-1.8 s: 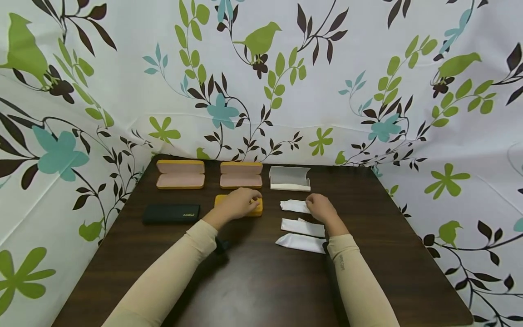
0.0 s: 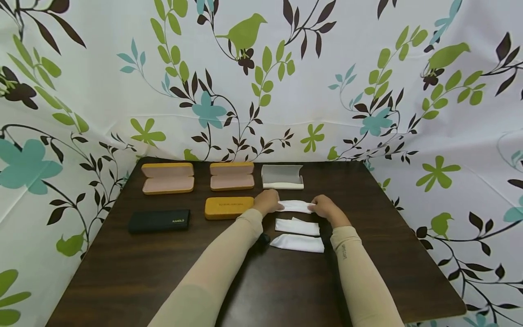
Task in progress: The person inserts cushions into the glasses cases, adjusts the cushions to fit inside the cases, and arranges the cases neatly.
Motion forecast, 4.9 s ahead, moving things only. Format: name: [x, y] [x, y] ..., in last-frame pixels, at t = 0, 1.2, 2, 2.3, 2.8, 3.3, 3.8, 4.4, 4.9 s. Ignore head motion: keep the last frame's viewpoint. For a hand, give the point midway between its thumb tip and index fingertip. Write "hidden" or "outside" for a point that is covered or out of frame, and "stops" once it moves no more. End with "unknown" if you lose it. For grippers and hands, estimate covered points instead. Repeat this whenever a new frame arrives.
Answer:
folded white cloth cushion: [295, 206] [290, 198] [273, 191] [269, 190] [252, 189] [236, 185] [230, 183] stops
left hand: [279, 209] [274, 199] [257, 190] [254, 189] [238, 189] [222, 186] [213, 185] [212, 184] [211, 181]
right hand: [310, 209] [307, 200] [293, 190] [288, 190] [271, 191] [256, 185] [248, 183] [248, 181] [248, 179]

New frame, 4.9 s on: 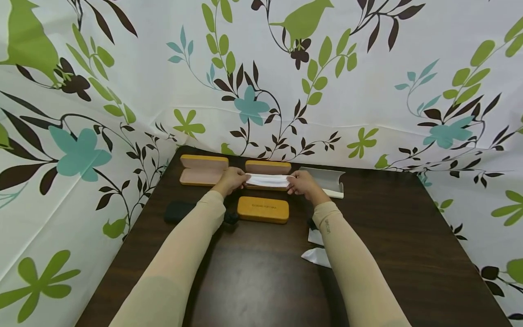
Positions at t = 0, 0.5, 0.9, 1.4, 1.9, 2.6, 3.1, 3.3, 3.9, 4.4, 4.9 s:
left hand: [246, 179] [245, 179] [249, 179] [244, 178] [249, 161] [246, 186] [248, 182] [246, 186] [250, 184] [274, 194] [292, 206]
right hand: [285, 180] [286, 177] [283, 177] [279, 184] [289, 164] [282, 188] [282, 190] [282, 189] [285, 190] [305, 195] [331, 213]

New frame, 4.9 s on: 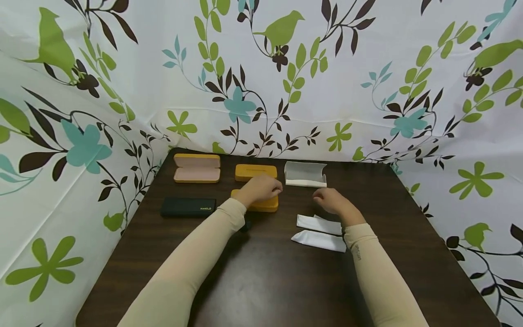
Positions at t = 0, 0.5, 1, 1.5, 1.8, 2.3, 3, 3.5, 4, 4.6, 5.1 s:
folded white cloth cushion: [320, 224] [320, 224] [320, 224] [319, 224] [318, 224] [316, 219] [313, 215] [302, 208] [287, 199] [262, 190] [245, 186]
left hand: [280, 194] [296, 210] [305, 218] [304, 225] [302, 224] [304, 220] [300, 217] [290, 210] [273, 200] [250, 191] [234, 186]
right hand: [314, 200] [331, 218] [336, 229] [334, 231] [335, 229] [334, 226] [330, 225] [319, 216] [305, 205] [282, 197] [265, 192]

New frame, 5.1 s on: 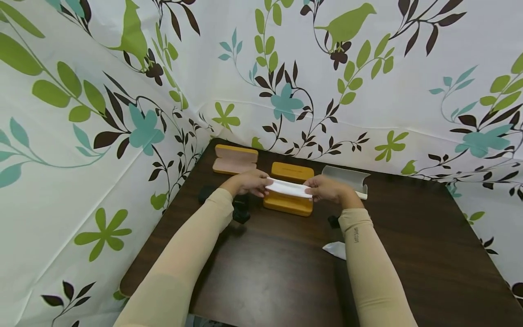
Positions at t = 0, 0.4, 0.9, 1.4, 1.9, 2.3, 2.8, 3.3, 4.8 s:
folded white cloth cushion: [289, 189] [282, 185] [275, 183] [268, 179] [260, 176] [255, 173] [250, 170] [244, 167] [236, 167]
left hand: [272, 185] [264, 181] [256, 179] [249, 176] [242, 173] [237, 171] [229, 166] [226, 165] [216, 162]
right hand: [303, 195] [296, 191] [288, 187] [281, 183] [275, 181] [269, 177] [262, 173] [257, 171] [251, 168]

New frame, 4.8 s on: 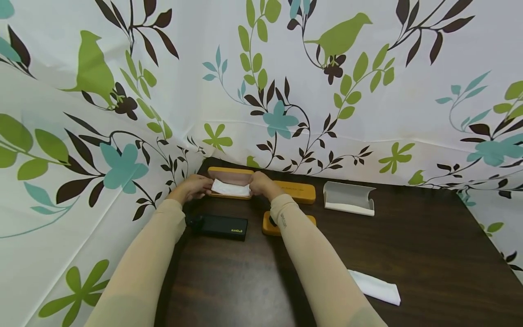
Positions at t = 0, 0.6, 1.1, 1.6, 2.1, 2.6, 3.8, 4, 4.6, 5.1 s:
yellow glasses case with pink lining: [230, 183] [230, 183] [230, 183] [231, 183] [231, 184] [230, 187] [232, 191] [232, 191] [232, 192] [237, 196]
left hand: [208, 183] [209, 186] [206, 183] [214, 163] [216, 172] [214, 177] [213, 194] [213, 193] [216, 188] [230, 187]
right hand: [246, 188] [246, 188] [248, 190] [247, 166] [240, 179] [241, 184] [245, 207] [245, 206] [243, 199] [256, 195]

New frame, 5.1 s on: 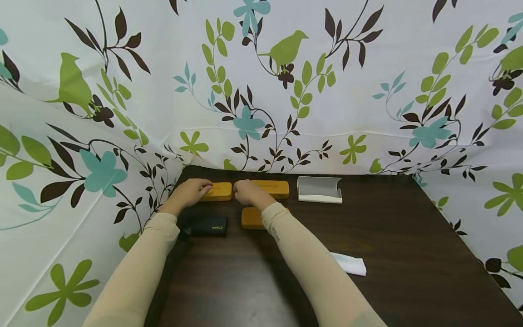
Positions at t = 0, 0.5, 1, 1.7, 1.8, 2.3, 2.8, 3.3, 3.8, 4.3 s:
white cloth cushion with pointed end: [348, 264] [348, 264] [348, 264] [348, 264] [348, 264] [348, 264] [348, 264] [348, 264] [348, 264] [336, 260]
left hand: [208, 188] [230, 189] [257, 194] [283, 208] [286, 211] [299, 218] [312, 231] [321, 239] [321, 248] [320, 255]
right hand: [232, 193] [255, 195] [285, 201] [307, 215] [310, 218] [329, 232] [345, 243] [355, 254] [355, 263] [357, 267]

